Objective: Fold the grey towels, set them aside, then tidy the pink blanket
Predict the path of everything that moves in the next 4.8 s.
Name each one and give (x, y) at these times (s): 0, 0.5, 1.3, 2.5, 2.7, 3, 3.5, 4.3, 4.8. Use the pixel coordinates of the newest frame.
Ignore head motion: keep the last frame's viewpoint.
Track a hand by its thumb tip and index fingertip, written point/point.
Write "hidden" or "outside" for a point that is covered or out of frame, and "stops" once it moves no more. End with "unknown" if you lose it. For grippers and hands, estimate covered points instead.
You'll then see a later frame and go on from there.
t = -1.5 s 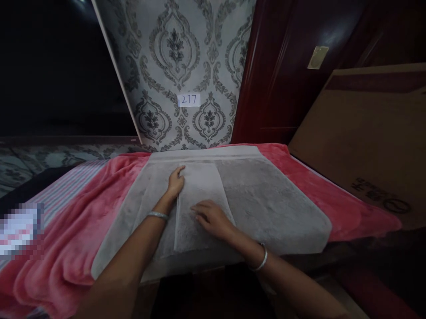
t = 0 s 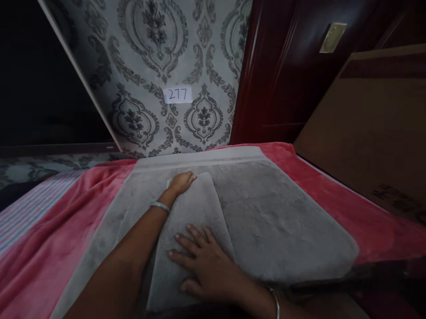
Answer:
folded grey towel: (193, 229) (195, 226) (194, 231) (157, 112) (167, 196) (180, 222) (181, 224) (179, 229) (179, 227)
left hand: (194, 177)/(192, 181) (186, 181)/(186, 173) (185, 185)/(183, 183) (144, 109)/(144, 90) (175, 230)/(185, 229) (183, 280)/(195, 274) (166, 296)/(174, 269) (123, 311)/(137, 290) (121, 312)/(140, 285)
right hand: (177, 296)/(167, 256) (189, 205)/(188, 188) (208, 190)/(209, 177) (224, 177)/(219, 177) unknown

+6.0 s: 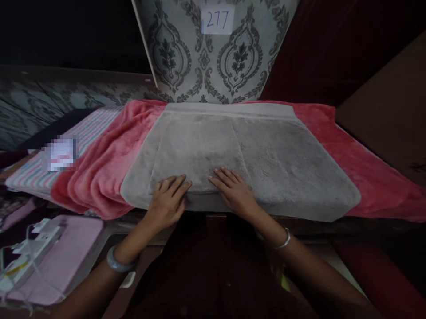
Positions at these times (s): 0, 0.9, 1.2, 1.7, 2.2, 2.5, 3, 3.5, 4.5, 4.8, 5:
left hand: (182, 198)/(194, 183) (193, 191)/(206, 181) (201, 194)/(210, 183) (210, 196)/(217, 182) (211, 198)/(217, 186) (211, 197)/(217, 186) (207, 200)/(213, 185) (210, 199)/(213, 186) (181, 205)/(194, 183) (180, 202)/(192, 179) (203, 200)/(216, 177)
right hand: (221, 190)/(209, 179) (234, 148)/(228, 136) (232, 155)/(227, 145) (202, 167)/(193, 156) (195, 133)/(192, 127) (197, 128)/(194, 123) (179, 151)/(171, 143) (175, 133)/(172, 127) (161, 135)/(158, 131) (172, 140)/(167, 132) (201, 150)/(194, 141)

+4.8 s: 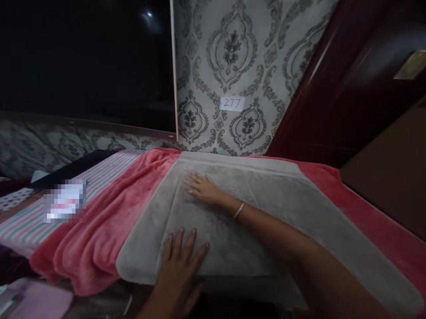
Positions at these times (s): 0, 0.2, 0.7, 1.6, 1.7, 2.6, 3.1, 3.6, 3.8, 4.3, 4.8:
folded grey towel: (217, 222) (217, 222) (217, 222) (217, 222) (217, 222) (217, 220) (220, 220) (195, 253) (197, 251) (212, 218) (237, 220)
left hand: (189, 279)/(208, 247) (220, 282)/(238, 249) (242, 279)/(263, 258) (242, 265)/(255, 256) (232, 257)/(242, 242) (217, 274)/(233, 277) (216, 255)/(211, 242) (157, 288)/(154, 260) (159, 285)/(156, 261) (168, 195)/(163, 186) (200, 192)/(191, 183)
right hand: (189, 193)/(184, 182) (218, 207)/(210, 195) (229, 185)/(225, 177) (244, 267)/(227, 244) (253, 284)/(233, 259) (270, 252)/(260, 238) (267, 235)/(262, 228) (239, 195)/(240, 198) (225, 195)/(229, 196) (260, 178)/(256, 177) (279, 216)/(277, 205)

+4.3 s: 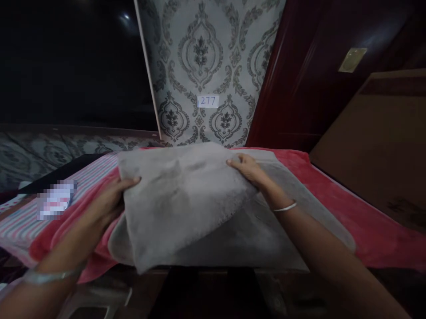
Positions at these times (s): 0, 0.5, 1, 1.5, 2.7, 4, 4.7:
folded grey towel: (183, 195) (213, 201) stops
left hand: (145, 180)/(143, 176) (182, 182)/(175, 176) (213, 192)/(209, 180) (190, 176)/(183, 170) (192, 176)/(184, 170) (198, 194)/(192, 182) (195, 195)/(190, 183)
right hand: (227, 162)/(226, 162) (251, 195)/(250, 187) (222, 190)/(222, 179) (222, 189)/(222, 179) (221, 173)/(223, 169) unknown

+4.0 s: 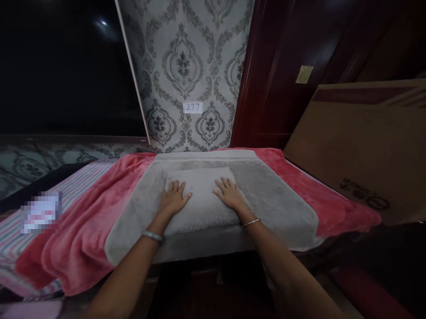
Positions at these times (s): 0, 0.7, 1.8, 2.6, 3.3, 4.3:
folded grey towel: (202, 198) (202, 198) (202, 198) (203, 197) (207, 179) (205, 190)
left hand: (189, 193)/(183, 183) (187, 194)/(181, 184) (178, 178)/(174, 173) (171, 183)/(165, 181) (172, 176)/(168, 172) (190, 205)/(185, 204)

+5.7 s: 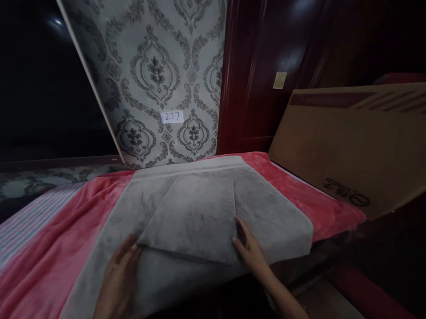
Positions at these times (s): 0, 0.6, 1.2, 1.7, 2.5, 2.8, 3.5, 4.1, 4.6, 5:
folded grey towel: (196, 214) (194, 211) (198, 210) (210, 216) (213, 219) (212, 231) (217, 217) (218, 209) (219, 211) (221, 213)
left hand: (143, 245)/(139, 237) (161, 260)/(168, 249) (174, 233)/(173, 225) (198, 250)/(189, 245) (202, 258)/(208, 269) (204, 189)/(203, 186) (213, 171)/(205, 171) (213, 179)/(212, 174) (213, 177)/(212, 173) (225, 180)/(225, 173)
right hand: (230, 238)/(231, 218) (229, 233)/(224, 232) (227, 232)/(225, 221) (258, 244)/(254, 239) (228, 252)/(226, 246) (233, 258)/(229, 250) (234, 240)/(231, 232) (237, 216)/(235, 215) (253, 215)/(257, 207) (236, 214)/(236, 198)

